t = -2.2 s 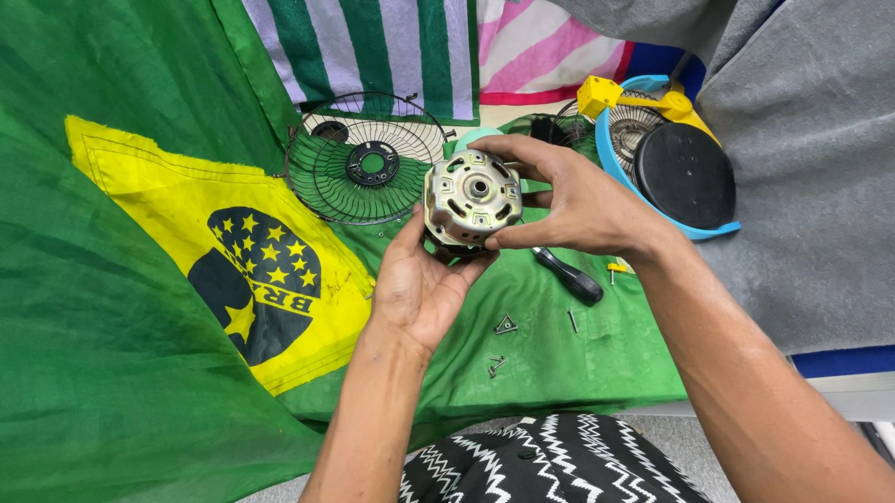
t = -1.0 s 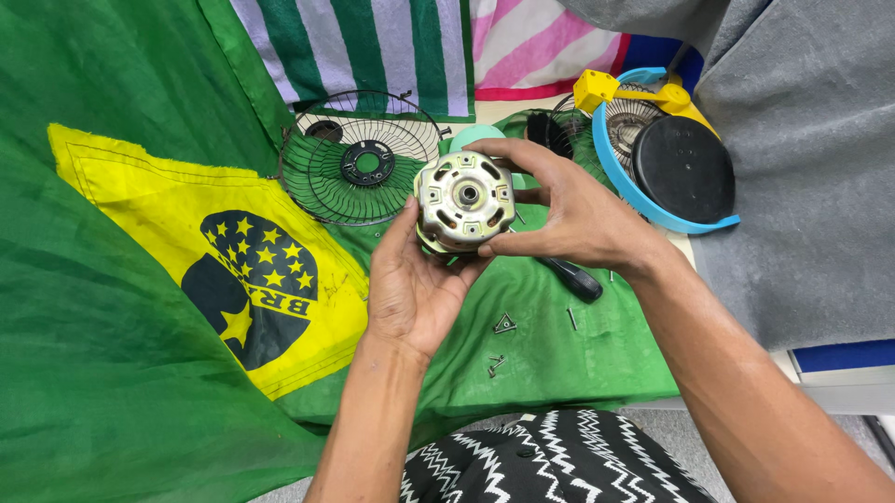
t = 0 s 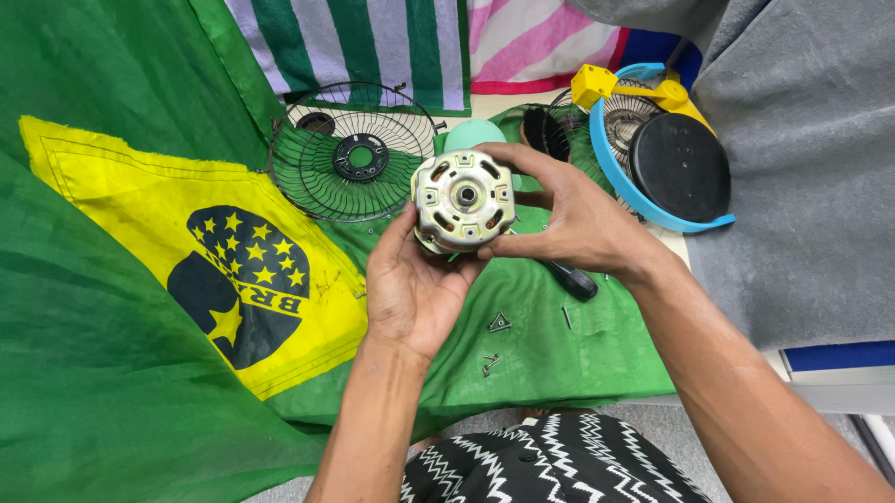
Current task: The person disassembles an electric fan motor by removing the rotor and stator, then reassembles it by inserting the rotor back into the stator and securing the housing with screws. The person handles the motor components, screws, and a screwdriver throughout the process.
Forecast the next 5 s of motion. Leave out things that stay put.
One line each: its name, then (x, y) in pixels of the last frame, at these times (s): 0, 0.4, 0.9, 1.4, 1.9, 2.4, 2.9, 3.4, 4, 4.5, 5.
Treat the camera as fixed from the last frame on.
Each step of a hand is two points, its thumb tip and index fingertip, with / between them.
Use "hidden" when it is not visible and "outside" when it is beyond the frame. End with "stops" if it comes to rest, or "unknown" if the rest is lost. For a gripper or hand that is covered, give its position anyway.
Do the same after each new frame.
slotted metal rear motor cover: (463, 198) (462, 202) (454, 209) (469, 214) (485, 210) (495, 223) (504, 231) (504, 230) (463, 226) (440, 198) (450, 194)
left hand: (407, 207)/(439, 187) (403, 205)/(443, 189) (435, 217)/(449, 203) (453, 216)/(452, 191) (472, 210)/(472, 182) (490, 212)/(490, 211) (498, 216)/(499, 223) (497, 220)/(495, 224) (447, 220)/(454, 220) (424, 198)/(429, 194) (438, 191)/(438, 186)
right hand: (481, 257)/(467, 152) (486, 262)/(474, 157) (488, 266)/(487, 146) (504, 200)/(485, 197) (522, 202)/(511, 209) (531, 210)/(511, 216) (536, 212)/(510, 222) (535, 212)/(510, 222) (572, 145)/(508, 184) outside (694, 104)/(578, 114)

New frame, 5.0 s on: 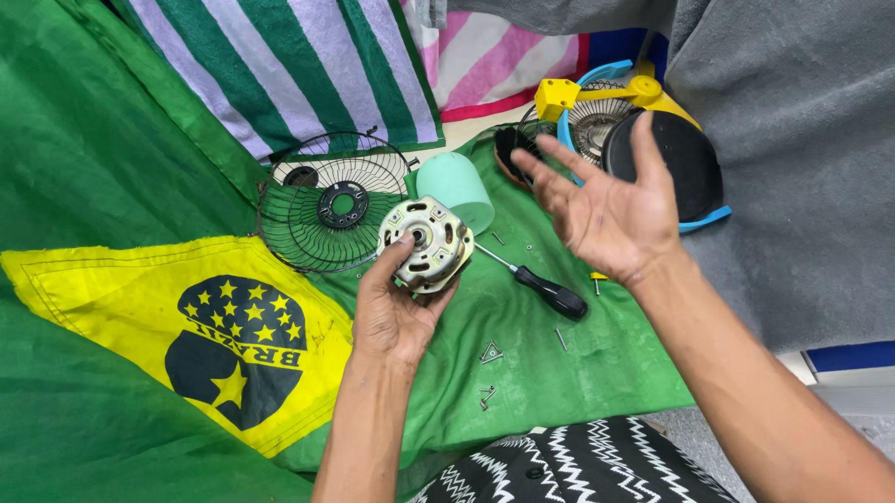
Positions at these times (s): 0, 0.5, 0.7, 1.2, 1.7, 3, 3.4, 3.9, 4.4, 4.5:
slotted metal rear motor cover: (422, 240) (438, 253) (453, 251) (449, 267) (425, 298) (409, 284) (404, 280) (441, 253) (492, 221) (504, 220)
stator with copper windings: hidden hidden hidden hidden hidden hidden hidden (415, 261) (464, 227) (476, 225)
vented metal front motor housing: hidden hidden hidden hidden hidden hidden hidden (388, 269) (436, 232) (446, 230)
rotor with steel shaft: hidden hidden hidden hidden hidden hidden hidden (358, 276) (395, 245) (400, 242)
left hand: (406, 243)/(413, 232) (439, 258)/(412, 236) (456, 256)/(415, 239) (444, 280)/(421, 266) (410, 312)/(416, 289) (395, 294)/(384, 254) (380, 289)/(378, 261) (306, 277)/(347, 264) (382, 277)/(398, 265) (389, 276)/(402, 257)
right hand: (652, 116)/(538, 140) (600, 216)/(585, 217) (593, 225)/(584, 226) (518, 297)/(521, 266) (532, 279)/(532, 256) (436, 298)/(428, 258) (432, 282)/(413, 267) (467, 258)/(433, 259) (514, 238)/(455, 241) (522, 244)/(453, 242)

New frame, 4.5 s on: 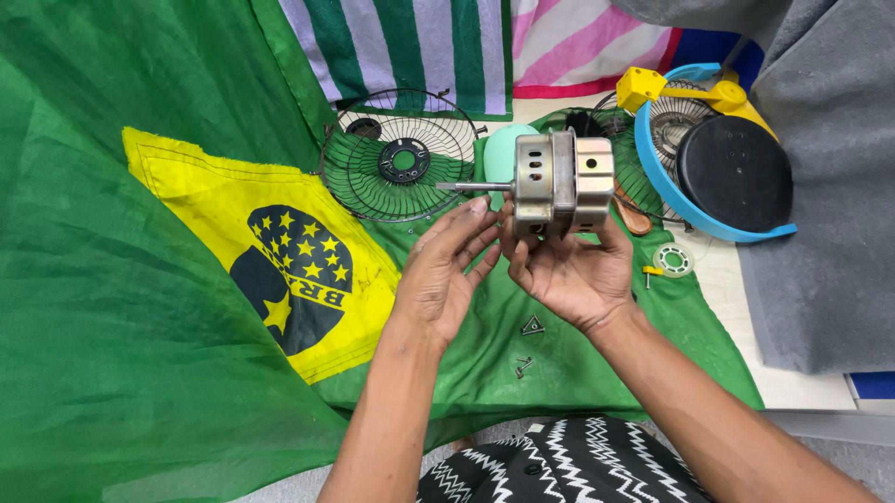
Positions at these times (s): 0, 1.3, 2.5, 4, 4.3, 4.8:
slotted metal rear motor cover: (593, 182) (511, 212) (487, 244) (475, 250) (466, 248) (461, 247)
left hand: (476, 214)/(484, 202) (491, 222)/(467, 213) (475, 247)/(474, 247) (463, 247)/(469, 252) (450, 246)/(459, 251) (444, 246)/(453, 249)
right hand: (606, 207)/(534, 197) (534, 224)/(518, 221) (510, 244)/(504, 251) (497, 242)/(491, 247) (491, 233)/(485, 248) (486, 231)/(477, 247)

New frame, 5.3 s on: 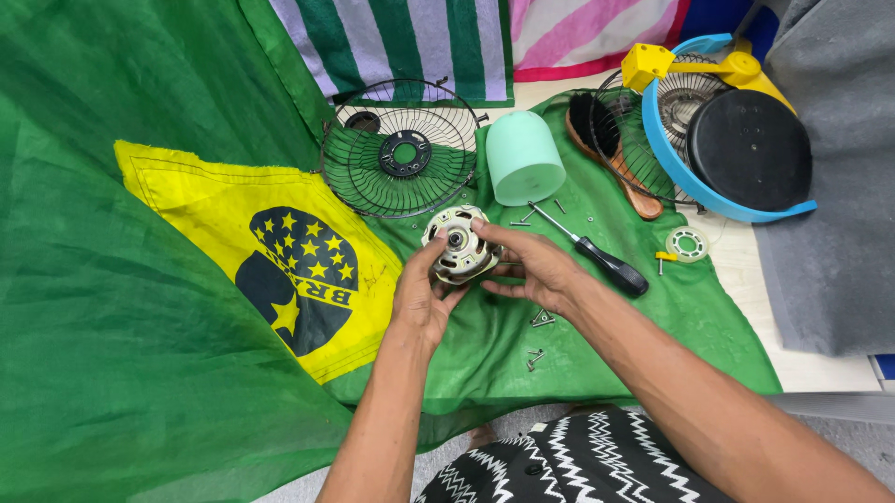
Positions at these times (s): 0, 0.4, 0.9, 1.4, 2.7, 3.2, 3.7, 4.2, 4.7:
slotted metal rear motor cover: (459, 242) (421, 249) (417, 248) (452, 257) (420, 237) (427, 248) stops
stator with copper windings: hidden (445, 242) (430, 240) (475, 244) (511, 212) (501, 222) (494, 222) (497, 242) (476, 233)
vented metal front motor housing: hidden (463, 234) (455, 232) (496, 240) (502, 248) (491, 258) (488, 257) (495, 273) (500, 250)
rotor with steel shaft: hidden hidden (487, 220) (521, 237) (511, 214) (501, 223) (494, 222) (498, 244) (471, 229)
left hand: (438, 236)/(447, 236) (397, 225)/(427, 221) (371, 225)/(438, 209) (429, 230)/(455, 219) (453, 248)/(386, 227) (444, 199)/(444, 202) (467, 216)/(485, 208) (479, 240)/(483, 229) (445, 234)/(470, 229)
right hand: (481, 227)/(475, 240) (468, 245)/(465, 222) (496, 231)/(491, 208) (481, 297)/(459, 207) (532, 262)/(523, 173) (526, 266)/(507, 184) (524, 267)/(505, 176) (523, 249)/(514, 216) (532, 232)/(519, 221)

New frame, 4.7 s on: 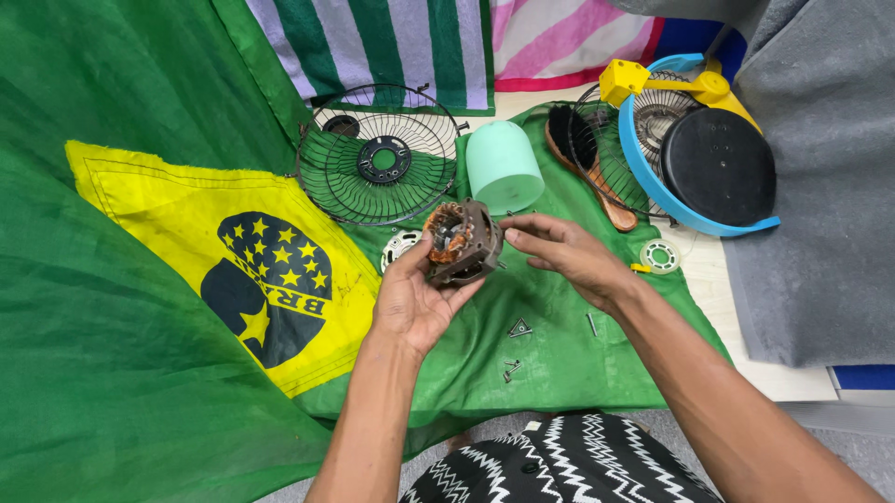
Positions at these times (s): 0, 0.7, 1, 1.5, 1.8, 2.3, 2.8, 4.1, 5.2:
stator with copper windings: (457, 238) (467, 243) (487, 233) (484, 245) (485, 246) (495, 243) (537, 225) (530, 202) (485, 192)
vented metal front motor housing: (481, 254) (469, 275) (488, 264) (483, 274) (484, 276) (492, 273) (505, 235) (519, 208) (462, 208)
rotor with steel shaft: (452, 233) (464, 243) (486, 231) (484, 244) (484, 247) (494, 244) (540, 222) (495, 212) (489, 201)
left hand: (426, 238)/(451, 233) (439, 238)/(455, 238) (460, 228)/(473, 218) (462, 240)/(470, 227) (464, 240)/(470, 227) (472, 238)/(475, 230) (481, 254)/(469, 229) (492, 214)/(499, 213) (434, 219)/(442, 219)
right hand: (513, 237)/(499, 225) (509, 212)/(498, 239) (524, 219)/(513, 236) (513, 230)/(514, 247) (510, 229)/(511, 249) (523, 229)/(509, 237) (566, 220)/(527, 241) (603, 164)/(524, 184) (524, 164)/(501, 169)

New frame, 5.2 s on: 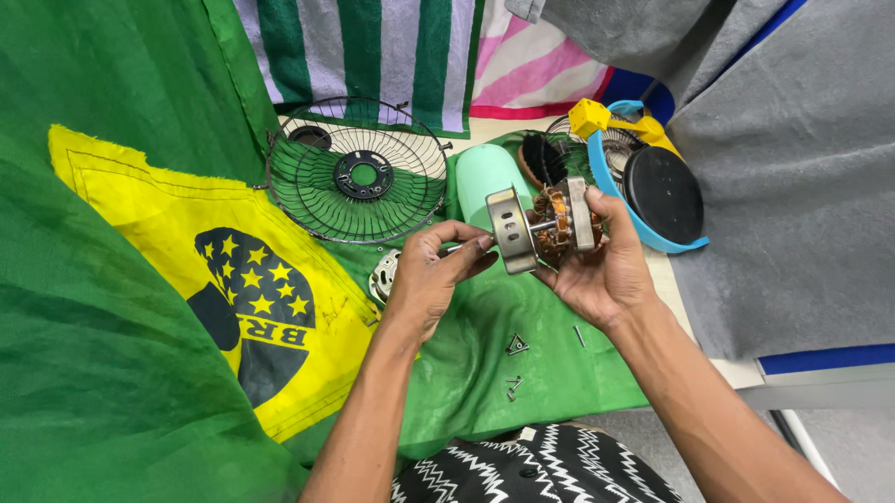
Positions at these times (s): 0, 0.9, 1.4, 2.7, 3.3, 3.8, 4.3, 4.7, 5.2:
stator with copper windings: (571, 217) (561, 286) (565, 301) (598, 305) stops
vented metal front motor housing: (512, 231) (538, 228) (526, 229) (512, 258) (524, 246) (515, 236) (509, 236) (529, 230) (539, 225)
rotor with steel shaft: (544, 225) (550, 219) (539, 223) (520, 264) (532, 259) (550, 244) (554, 251) (557, 245) (561, 240)
left hand: (484, 241)/(488, 242) (520, 244)/(524, 243) (513, 241)/(515, 250) (527, 268)/(499, 260) (519, 240)/(521, 246) (514, 221)/(505, 233) (507, 219)/(500, 226) (528, 225)/(518, 224) (538, 218)/(531, 220)
right hand: (592, 192)/(552, 196) (537, 305)/(544, 277) (540, 328)/(545, 284) (551, 238)/(528, 251) (546, 243)/(523, 267) (548, 267)/(552, 223) (565, 241)/(544, 259) (574, 223)/(546, 248) (582, 223)/(555, 243)

